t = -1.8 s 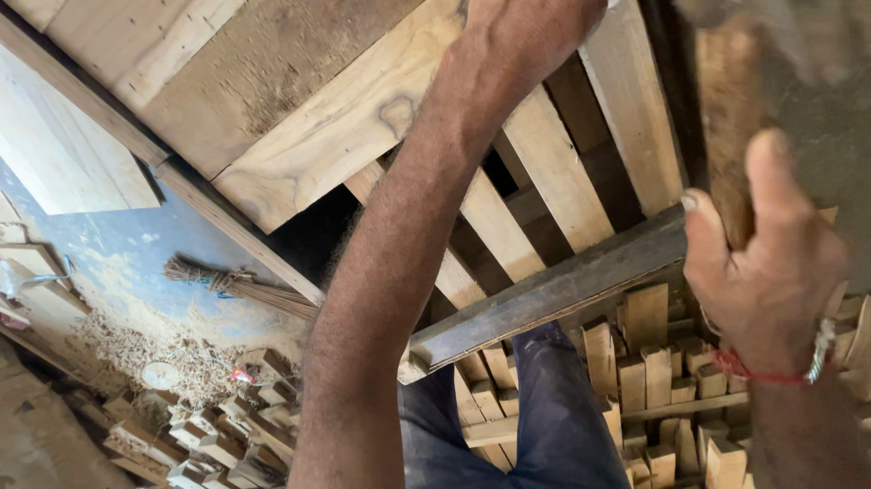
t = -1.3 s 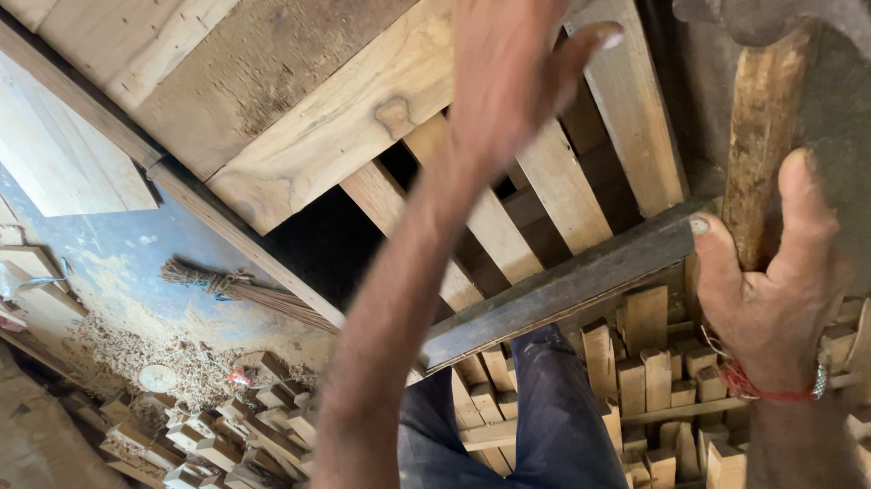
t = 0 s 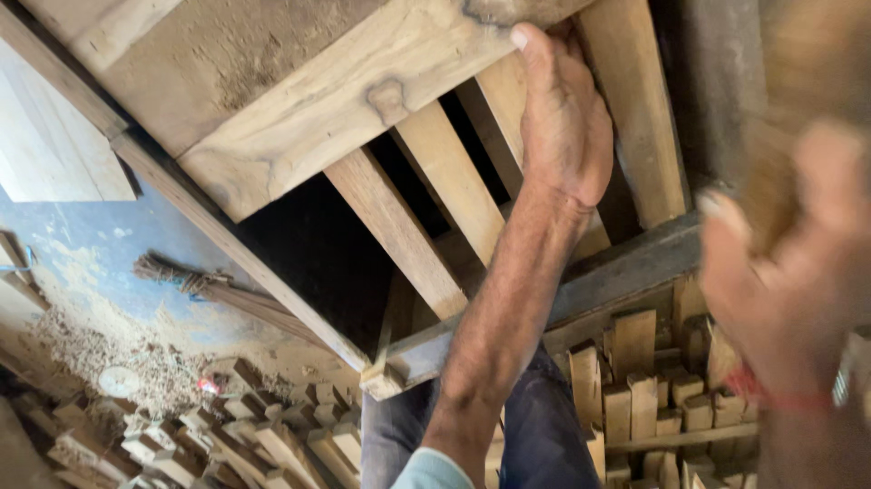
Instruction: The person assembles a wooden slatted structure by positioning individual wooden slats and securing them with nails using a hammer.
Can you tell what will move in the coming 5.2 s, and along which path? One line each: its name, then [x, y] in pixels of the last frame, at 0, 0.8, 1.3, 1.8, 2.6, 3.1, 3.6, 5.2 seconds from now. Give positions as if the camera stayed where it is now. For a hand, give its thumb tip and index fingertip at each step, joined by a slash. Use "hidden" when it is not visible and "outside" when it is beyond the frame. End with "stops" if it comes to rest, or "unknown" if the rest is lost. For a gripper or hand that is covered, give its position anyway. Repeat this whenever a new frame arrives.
claw hammer with wooden handle: [803, 115] [692, 69] [775, 111] [836, 261] [826, 229] [806, 96] [789, 78] [781, 66]
left hand: [519, 32]/outside [517, 29]/outside [519, 35]/outside [524, 32]/outside [515, 36]/outside [642, 53]/[567, 9] outside outside
right hand: [698, 203]/[743, 159] [698, 174]/[735, 129] [695, 206]/[771, 152] [697, 188]/[749, 161] [698, 183]/[763, 122] [709, 185]/[756, 180] [706, 165]/[759, 150] [694, 158]/[753, 147]

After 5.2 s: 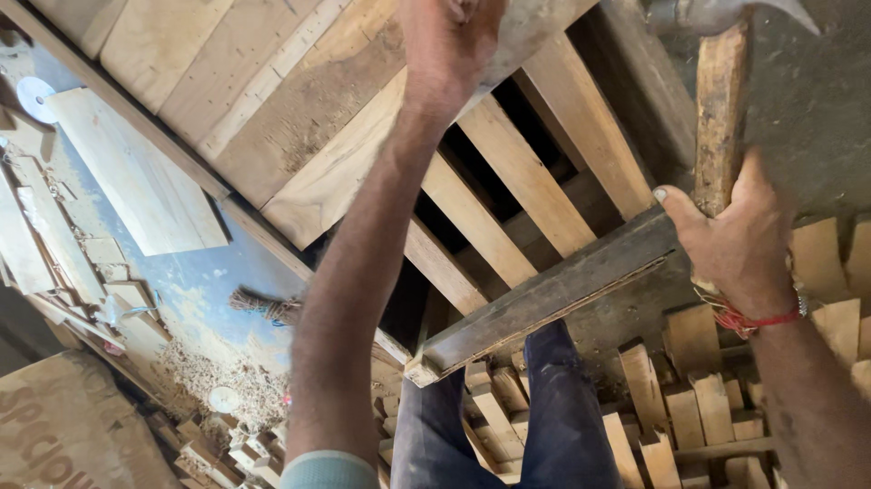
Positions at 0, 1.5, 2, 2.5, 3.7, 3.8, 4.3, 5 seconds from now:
claw hammer with wooden handle: [720, 115] [628, 84] [661, 105] [616, 103] [606, 73] [711, 142] [536, 181] [561, 132]
left hand: outside/[485, 5] [506, 18]/[507, 35] [519, 40]/[497, 16] [502, 115]/[533, 96] [458, 109]/[512, 73] [461, 111]/[511, 72] [515, 109]/[540, 80] [522, 110]/[545, 81]
right hand: [663, 193]/[712, 180] [635, 138]/[648, 79] [650, 165]/[686, 101] [639, 169]/[655, 120] [604, 146]/[621, 139] [607, 153]/[619, 139] [577, 210]/[537, 201] [623, 175]/[570, 148]

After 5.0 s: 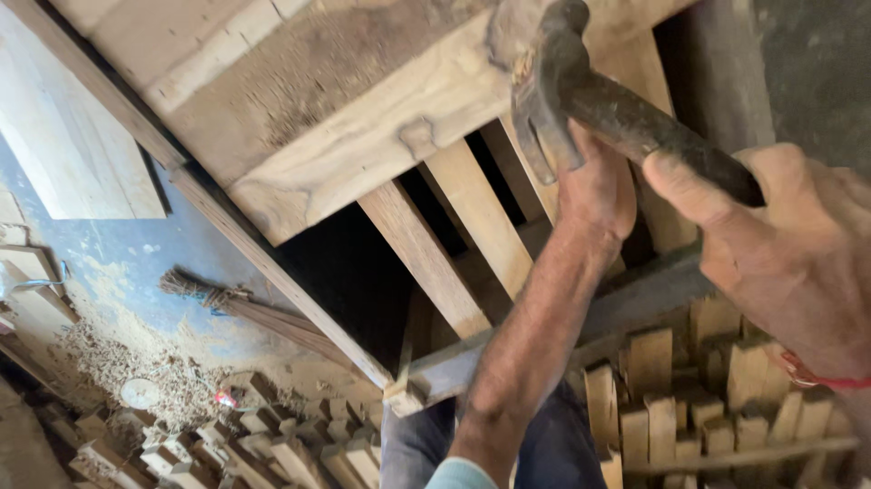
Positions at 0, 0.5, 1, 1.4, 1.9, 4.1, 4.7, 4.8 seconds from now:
claw hammer with wooden handle: [653, 136] [748, 74] [841, 194] [830, 135] [688, 81] [763, 94] [750, 95] [749, 100]
left hand: [588, 104]/[613, 73] [611, 97]/[608, 58] [616, 101]/[605, 62] [617, 102]/[610, 64] [609, 106]/[612, 71] unknown
right hand: [719, 196]/[672, 157] [744, 162]/[792, 102] [739, 200]/[794, 142] [697, 155]/[738, 100] [697, 164]/[733, 142] [714, 156]/[787, 130] [708, 153]/[776, 133] [708, 156]/[778, 133]

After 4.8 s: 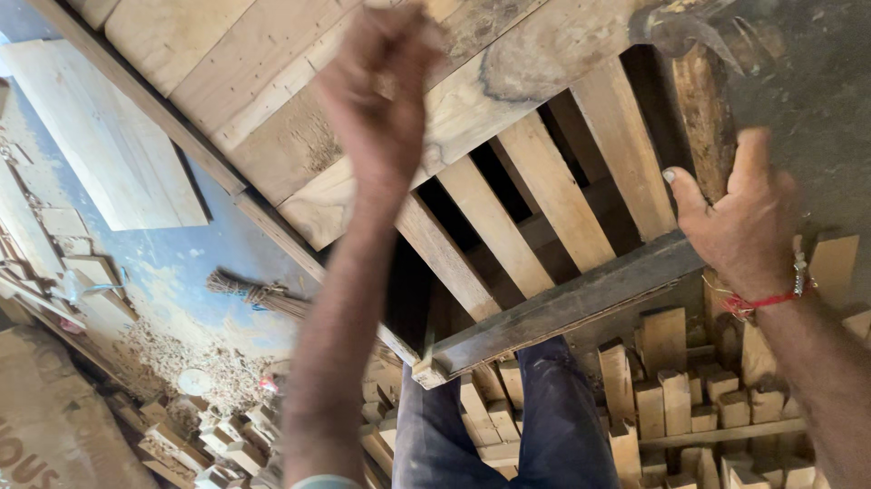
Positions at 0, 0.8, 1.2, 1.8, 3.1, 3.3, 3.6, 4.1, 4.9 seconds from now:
claw hammer with wooden handle: [704, 125] [720, 127] [612, 185] [611, 162] [575, 146] [569, 143] [650, 163] [580, 150] [696, 246]
left hand: [408, 32]/[407, 29] [489, 73]/[475, 61] [492, 70]/[469, 68] [500, 70]/[477, 67] [470, 133]/[501, 106] [464, 134]/[499, 105] [469, 128]/[501, 104] [471, 130]/[505, 102] [472, 129]/[498, 106]
right hand: [673, 172]/[729, 154] [689, 187]/[734, 161] [627, 229]/[647, 172] [618, 212]/[634, 167] [581, 196]/[584, 152] [584, 198]/[588, 153] [594, 209]/[604, 163] [583, 211]/[601, 175] [604, 221]/[619, 186]

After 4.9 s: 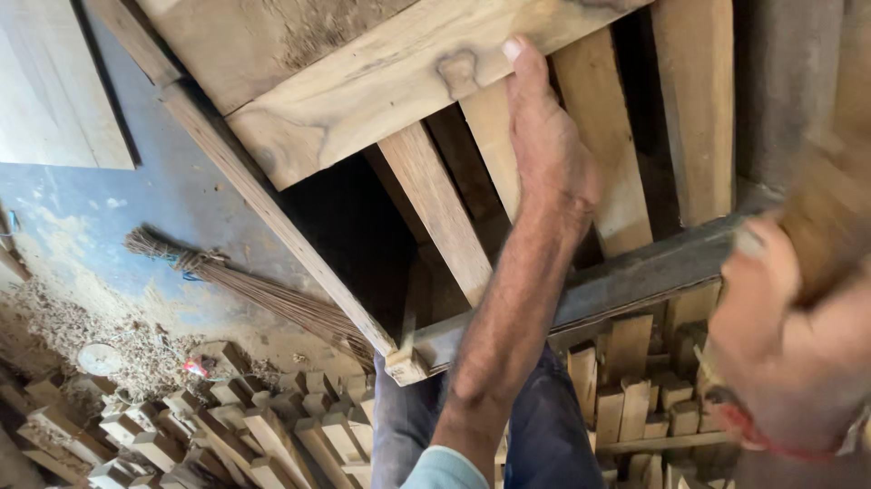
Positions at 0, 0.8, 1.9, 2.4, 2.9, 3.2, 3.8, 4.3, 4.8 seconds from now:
claw hammer with wooden handle: [830, 204] [769, 142] [851, 71] [849, 91] [855, 89] [856, 128] [728, 150] [617, 140] [670, 123]
right hand: [691, 175]/[731, 125] [684, 193]/[731, 135] [765, 142]/[849, 121] [761, 149]/[842, 132] [771, 153]/outside [789, 172]/[829, 152] [701, 211]/[769, 151] [600, 195]/[613, 126] [636, 207]/[706, 142]

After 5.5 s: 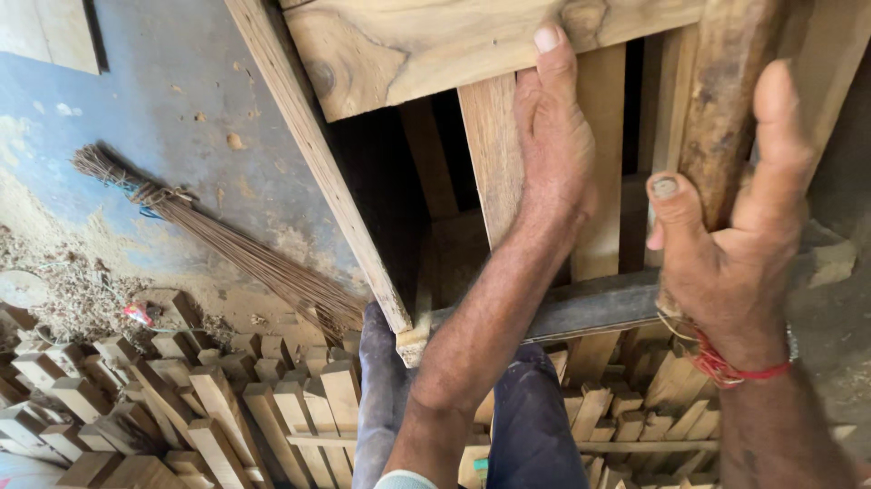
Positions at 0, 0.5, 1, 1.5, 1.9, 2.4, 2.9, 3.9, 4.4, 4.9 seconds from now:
claw hammer with wooden handle: [721, 115] [782, 102] [682, 93] [826, 141] [804, 119] [705, 91] [837, 150] outside outside outside
left hand: [545, 39]/[559, 5] [547, 38]/[556, 12] [539, 34]/[572, 8] [546, 32]/[558, 13] [544, 35]/[549, 15] [543, 32]/[559, 25] [552, 45]/[548, 32] unknown
right hand: [663, 184]/[777, 96] [693, 176]/[805, 93] [677, 181]/[724, 123] [719, 201]/[807, 141] [683, 175]/[716, 165] [675, 155]/[720, 94] [666, 159]/[732, 106] [824, 85]/outside [825, 128]/outside [841, 125]/[848, 158]

